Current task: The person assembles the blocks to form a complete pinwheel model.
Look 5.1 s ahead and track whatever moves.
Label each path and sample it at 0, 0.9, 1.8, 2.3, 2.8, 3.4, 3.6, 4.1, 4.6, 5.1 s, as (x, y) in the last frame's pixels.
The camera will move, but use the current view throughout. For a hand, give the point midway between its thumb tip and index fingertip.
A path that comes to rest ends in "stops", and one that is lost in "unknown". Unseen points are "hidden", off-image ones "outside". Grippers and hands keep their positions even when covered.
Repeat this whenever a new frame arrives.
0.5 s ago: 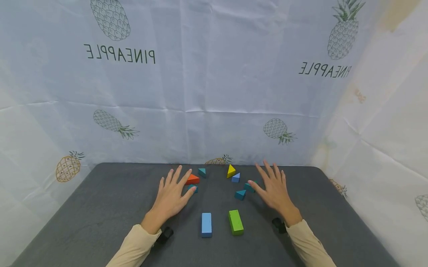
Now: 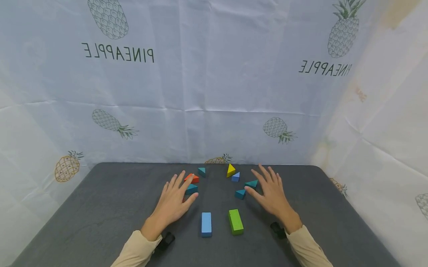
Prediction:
light blue rectangular block: (206, 224) (206, 224) (206, 224) (206, 224) (208, 225) (212, 229) (213, 229) (215, 230) stops
green rectangular block: (235, 221) (235, 221) (235, 221) (236, 221) (234, 219) (230, 215) (230, 215) (228, 214) (225, 212) (224, 212)
left hand: (194, 187) (204, 200) (209, 218) (207, 227) (206, 230) (211, 233) (211, 233) (212, 233) (213, 234) (214, 237)
right hand: (250, 181) (240, 194) (231, 211) (233, 220) (233, 221) (229, 216) (230, 213) (229, 211) (226, 210) (225, 210)

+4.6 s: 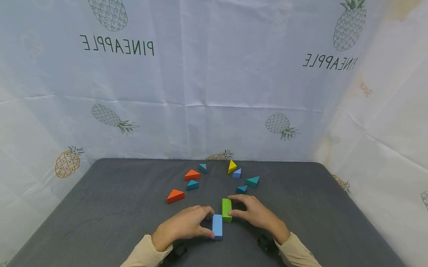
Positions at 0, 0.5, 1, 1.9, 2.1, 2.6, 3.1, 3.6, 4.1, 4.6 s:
left hand: (214, 231) (215, 233) (216, 232) (220, 225) stops

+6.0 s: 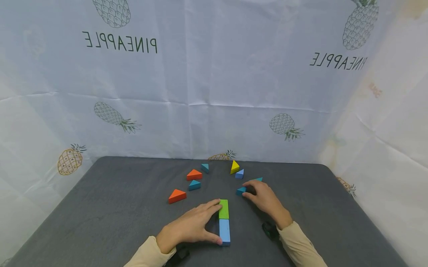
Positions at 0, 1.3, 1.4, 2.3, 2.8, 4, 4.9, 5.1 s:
teal triangular block: (241, 191) (230, 195) (229, 195) (225, 197) stops
right hand: (243, 193) (230, 194) (229, 195) (225, 197) stops

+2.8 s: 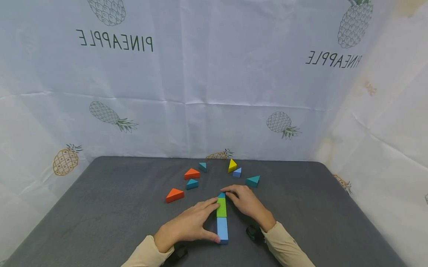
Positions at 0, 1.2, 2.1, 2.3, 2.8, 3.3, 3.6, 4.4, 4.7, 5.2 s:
right hand: (223, 195) (224, 194) (224, 197) (224, 197) (222, 198) (223, 199) (223, 199) (235, 187) (240, 185) (247, 181)

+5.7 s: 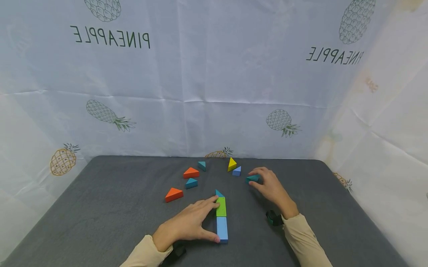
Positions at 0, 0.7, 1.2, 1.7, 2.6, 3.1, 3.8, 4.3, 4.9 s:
larger teal triangular block: (253, 179) (252, 180) (250, 181) (248, 182) (239, 185) (235, 187) (230, 189) (226, 190) (223, 191)
right hand: (250, 181) (253, 181) (252, 183) (250, 185) (241, 188) (235, 190) (230, 193) (228, 193) (225, 195)

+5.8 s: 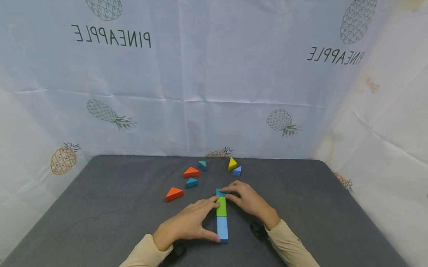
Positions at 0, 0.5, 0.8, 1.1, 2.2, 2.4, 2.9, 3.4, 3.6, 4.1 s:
right hand: (223, 196) (223, 197) (223, 196) (226, 191) (236, 173) (237, 172) (237, 172) (236, 174) (235, 174) (231, 176)

